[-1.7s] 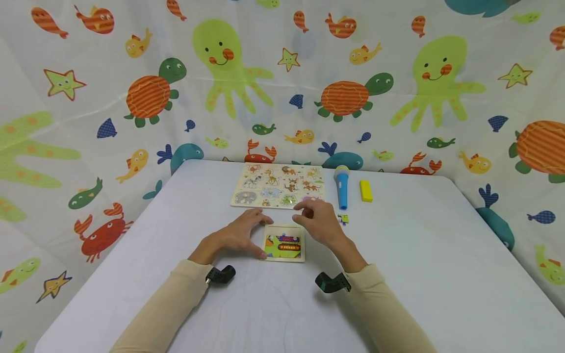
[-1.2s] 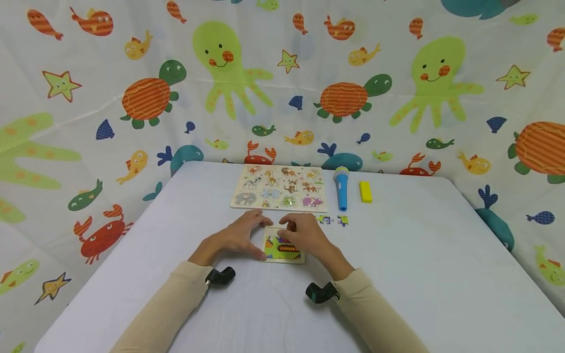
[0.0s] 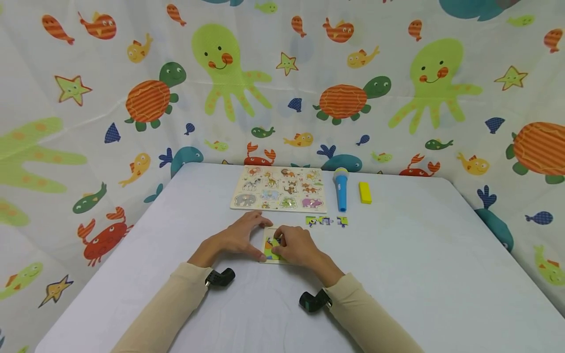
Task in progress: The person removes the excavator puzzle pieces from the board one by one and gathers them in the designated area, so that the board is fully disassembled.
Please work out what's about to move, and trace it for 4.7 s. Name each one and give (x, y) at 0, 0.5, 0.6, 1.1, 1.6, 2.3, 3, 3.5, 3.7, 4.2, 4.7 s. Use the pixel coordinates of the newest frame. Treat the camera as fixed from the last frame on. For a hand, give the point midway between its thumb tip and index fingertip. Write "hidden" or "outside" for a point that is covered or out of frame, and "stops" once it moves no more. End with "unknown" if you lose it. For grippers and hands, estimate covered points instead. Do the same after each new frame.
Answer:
green and orange jigsaw piece: (271, 243) (271, 243) (271, 243) (272, 241) (275, 237) (297, 228) (306, 229) (309, 231) stops
right hand: (267, 245) (268, 244) (267, 245) (267, 240) (273, 233) (297, 224) (305, 227) (310, 229) (309, 230) stops

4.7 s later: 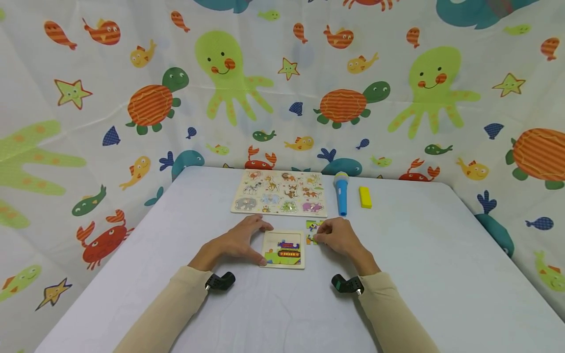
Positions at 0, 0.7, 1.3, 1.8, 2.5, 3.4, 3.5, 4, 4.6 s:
right hand: (311, 237) (309, 233) (307, 241) (308, 240) (308, 240) (294, 236) (291, 238) (279, 245) (277, 251)

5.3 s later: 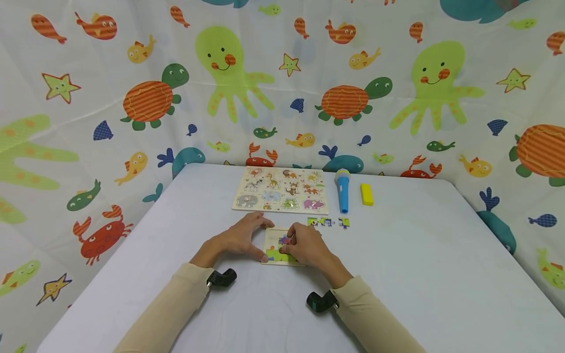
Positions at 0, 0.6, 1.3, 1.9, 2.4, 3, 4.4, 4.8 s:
purple and red jigsaw piece: (283, 242) (283, 241) (289, 232) (305, 227) (319, 225) (328, 231) stops
right hand: (279, 246) (280, 242) (285, 234) (301, 226) (318, 223) (326, 227) (327, 225) (326, 221)

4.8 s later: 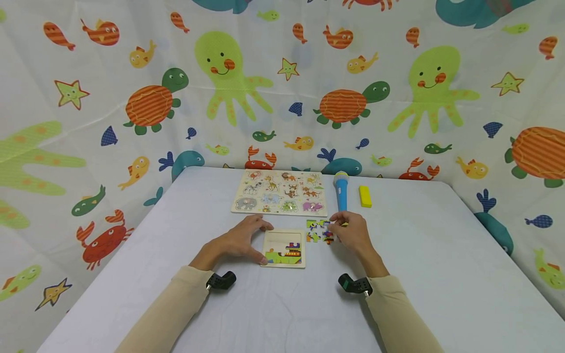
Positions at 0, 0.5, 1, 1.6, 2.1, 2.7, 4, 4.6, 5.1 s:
right hand: (325, 224) (319, 223) (310, 226) (299, 233) (293, 239) (287, 248) (288, 248) (285, 246) (288, 241)

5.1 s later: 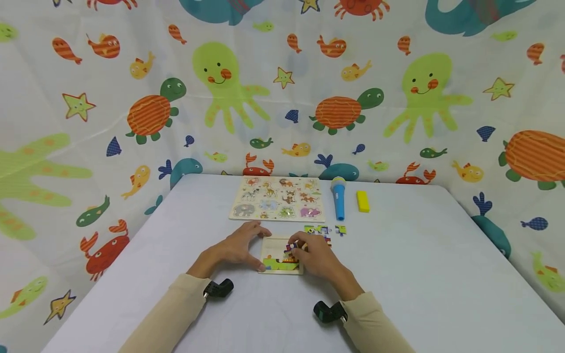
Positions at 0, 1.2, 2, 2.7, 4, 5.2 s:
purple, orange and green jigsaw piece: (290, 249) (320, 235) (333, 235) (339, 241) stops
right hand: (286, 248) (317, 231) (334, 230) (338, 234) (326, 226) (269, 252)

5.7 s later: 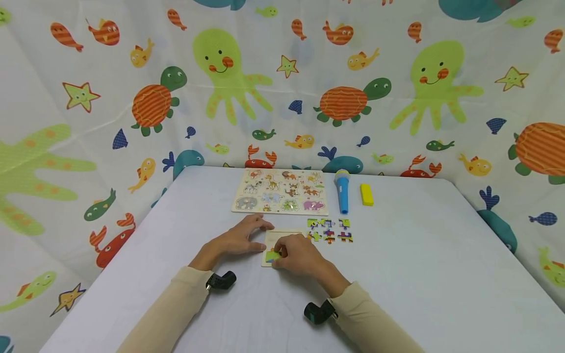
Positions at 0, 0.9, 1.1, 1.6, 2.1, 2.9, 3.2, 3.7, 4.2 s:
green and blue corner jigsaw piece: (271, 257) (271, 256) (272, 256) (270, 256) (271, 256) (271, 255) (276, 252) (294, 244) (305, 244)
right hand: (269, 261) (268, 259) (268, 259) (268, 255) (267, 253) (267, 249) (273, 244) (291, 238) (304, 238)

